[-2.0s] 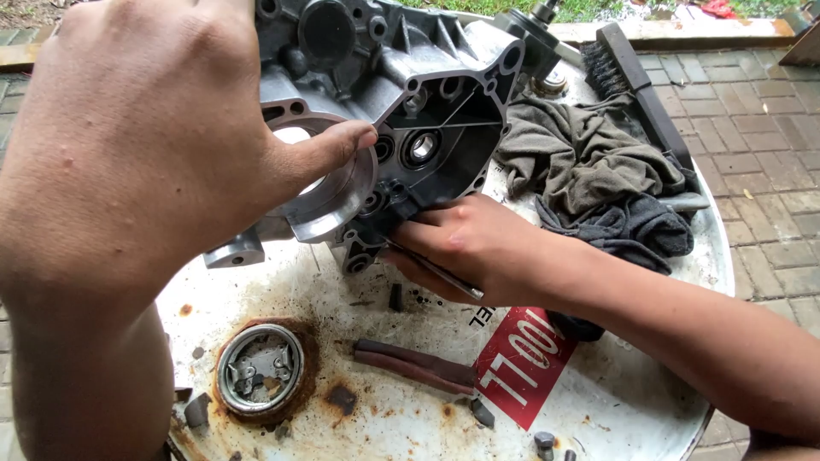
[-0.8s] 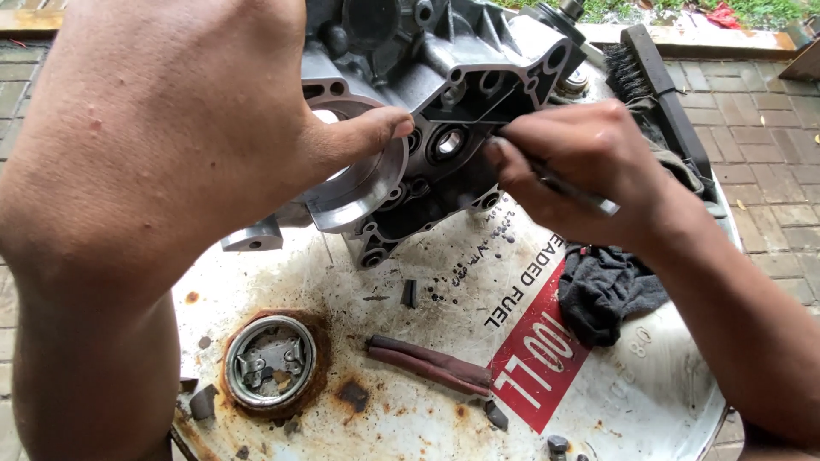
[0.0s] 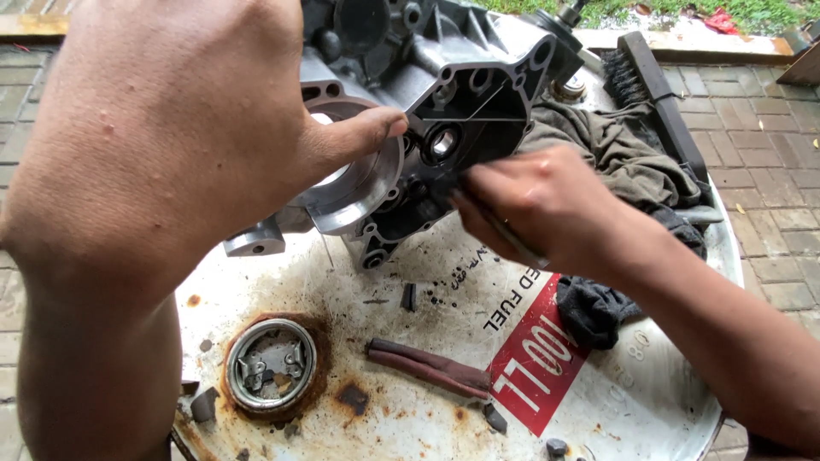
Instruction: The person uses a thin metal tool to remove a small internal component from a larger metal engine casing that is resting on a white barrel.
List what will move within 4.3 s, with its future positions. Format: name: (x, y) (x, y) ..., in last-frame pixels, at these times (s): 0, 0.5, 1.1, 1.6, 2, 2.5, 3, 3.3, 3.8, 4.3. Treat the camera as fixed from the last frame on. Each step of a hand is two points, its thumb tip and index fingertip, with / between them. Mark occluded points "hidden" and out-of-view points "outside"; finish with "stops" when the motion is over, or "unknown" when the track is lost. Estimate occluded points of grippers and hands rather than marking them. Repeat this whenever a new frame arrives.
thin metal tool: (502, 230) (497, 223) (516, 183) (519, 212) (514, 210) (531, 178) (529, 177) (524, 184) (527, 170) (508, 206)
left hand: (408, 123)/(245, 70) (403, 120)/(239, 90) (406, 138)/(246, 102) (409, 137)/(251, 104) (409, 136)/(253, 103) (407, 133)/(252, 99) (406, 129)/(252, 95) (406, 127)/(259, 95) (403, 126)/(257, 86) (405, 124)/(239, 96)
right hand: (467, 197)/(478, 212) (455, 176)/(480, 180) (481, 155)/(517, 172) (480, 191)/(498, 214) (479, 187)/(488, 202) (492, 146)/(528, 189) (483, 149)/(523, 189) (490, 142)/(527, 188) (488, 139)/(522, 176) (464, 187)/(474, 209)

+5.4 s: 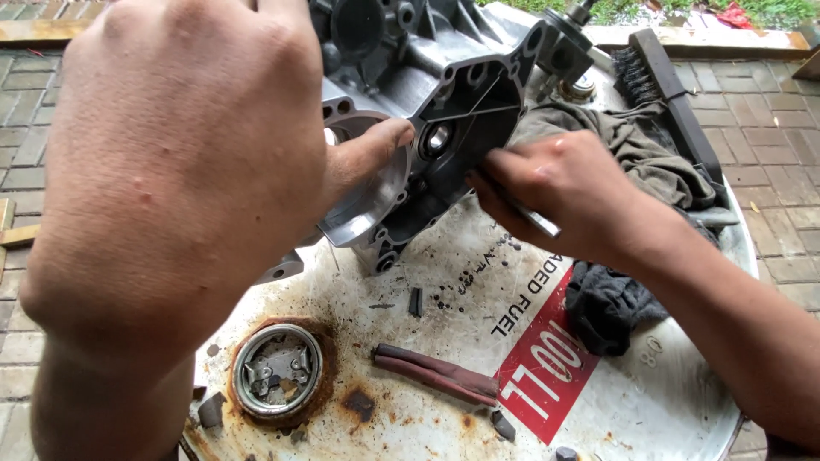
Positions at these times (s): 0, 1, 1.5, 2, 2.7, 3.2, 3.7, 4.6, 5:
grey metal engine casing: (397, 123) (410, 133) (408, 132) (406, 129) (413, 128) stops
thin metal tool: (523, 210) (509, 240) (477, 266) (474, 277) (483, 284) (505, 254) (515, 256) (548, 255) (538, 251)
left hand: (422, 143)/(270, 73) (430, 147)/(288, 73) (424, 148)/(282, 78) (432, 150)/(282, 61) (432, 159)/(306, 20) (436, 155)/(299, 40) (432, 155)/(311, 28) (438, 160)/(302, 53) (434, 164)/(311, 48)
right hand: (483, 180)/(499, 195) (465, 210)/(472, 215) (441, 233)/(458, 224) (436, 254)/(437, 218) (438, 260)/(465, 260) (461, 216)/(465, 222) (462, 241)/(463, 248) (470, 258)/(515, 272) (472, 238)/(473, 247)

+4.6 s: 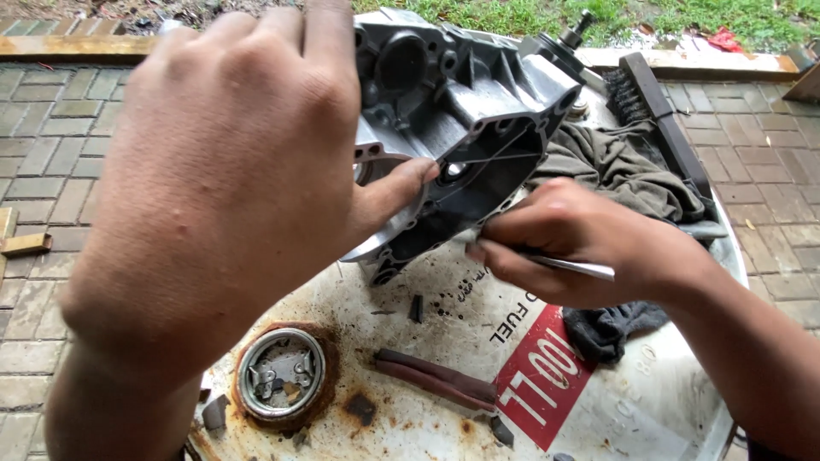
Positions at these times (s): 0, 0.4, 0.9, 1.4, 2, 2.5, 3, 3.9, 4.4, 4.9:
thin metal tool: (551, 261) (542, 257) (521, 267) (524, 267) (521, 263) (554, 245) (529, 254) (583, 281) (553, 251) (566, 266)
left hand: (446, 169)/(320, 67) (442, 173)/(329, 62) (437, 177)/(333, 59) (444, 173)/(331, 68) (436, 169)/(326, 62) (437, 168)/(322, 62) (447, 173)/(327, 68) (439, 176)/(327, 73) (441, 171)/(325, 88) (439, 176)/(321, 84)
right hand: (475, 263)/(519, 278) (478, 244)/(479, 253) (473, 244)/(467, 236) (472, 247)/(477, 250) (472, 244)/(473, 244) (478, 252)/(496, 275) (482, 251)/(480, 248) (488, 276)/(530, 304) (485, 246)/(484, 267) (494, 272)/(568, 286)

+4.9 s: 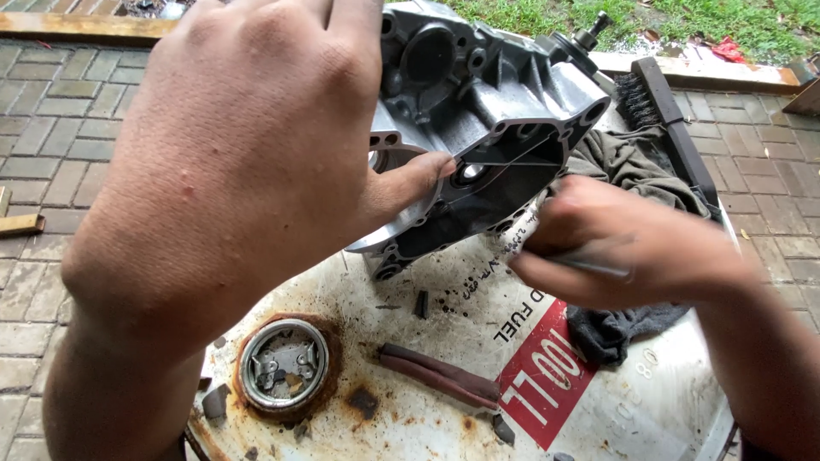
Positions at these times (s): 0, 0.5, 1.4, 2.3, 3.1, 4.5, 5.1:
grey metal engine casing: (442, 138) (440, 139) (440, 137) (417, 113) (356, 145) (404, 175) (417, 175)
thin metal tool: (577, 264) (542, 251) (558, 282) hidden (492, 307) (526, 270) (530, 280)
left hand: (456, 169)/(342, 70) (453, 165)/(346, 61) (453, 164)/(351, 29) (437, 76)/(332, 84) (356, 128)/(260, 77) (396, 137)/(357, 135) (491, 178)/(441, 155)
right hand: (504, 268)/(578, 284) (488, 243)/(478, 244) (471, 260)/(493, 274) (607, 434)/outside (490, 361)/(484, 325) (472, 266)/(466, 258) (460, 261)/(453, 249)

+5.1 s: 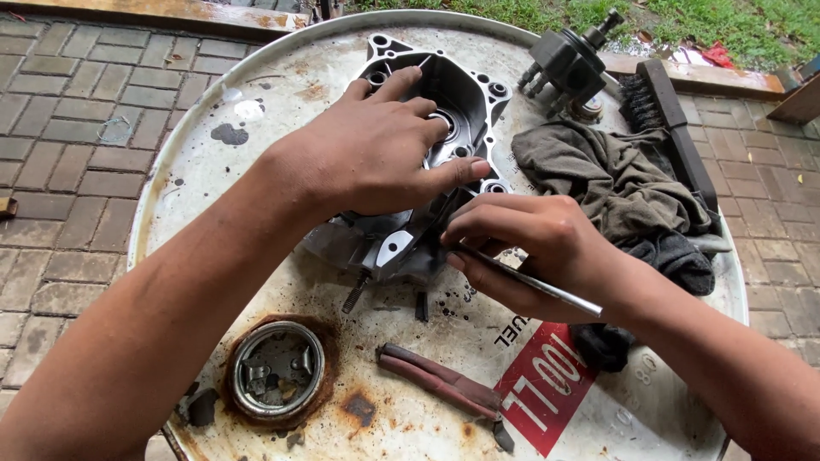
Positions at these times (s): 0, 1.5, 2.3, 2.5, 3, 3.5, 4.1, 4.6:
thin metal tool: (525, 278) (515, 314) (520, 281) (508, 306) (529, 277) (513, 283) (498, 294) (500, 294)
left hand: (487, 170)/(435, 145) (480, 170)/(424, 154) (483, 167)/(424, 156) (483, 168)/(420, 161) (484, 168)/(426, 157) (482, 167)/(427, 155) (482, 163)/(427, 148) (484, 162)/(430, 146)
right hand: (454, 256)/(447, 243) (437, 275)/(438, 273) (453, 259)/(448, 258) (434, 297)/(433, 294) (445, 264)/(450, 260) (437, 255)/(450, 255) (422, 259)/(420, 265) (406, 276)/(423, 284)

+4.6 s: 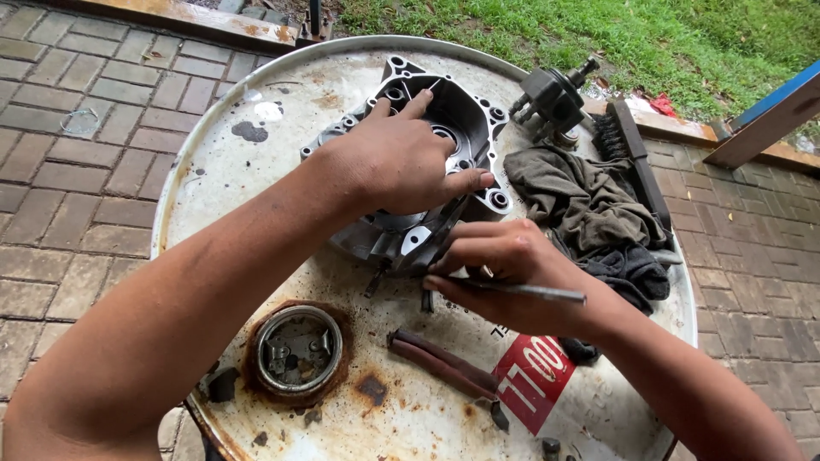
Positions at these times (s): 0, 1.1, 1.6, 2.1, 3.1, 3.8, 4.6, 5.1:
thin metal tool: (512, 288) (539, 276) (536, 273) (530, 272) (524, 284) (528, 278) (525, 291) (519, 308)
right hand: (428, 271)/(442, 279) (470, 246)/(501, 267) (462, 249)/(501, 276) (459, 246)/(496, 276) (458, 261)/(481, 287) (460, 250)/(484, 272) (456, 259)/(478, 274) (450, 273)/(465, 286)

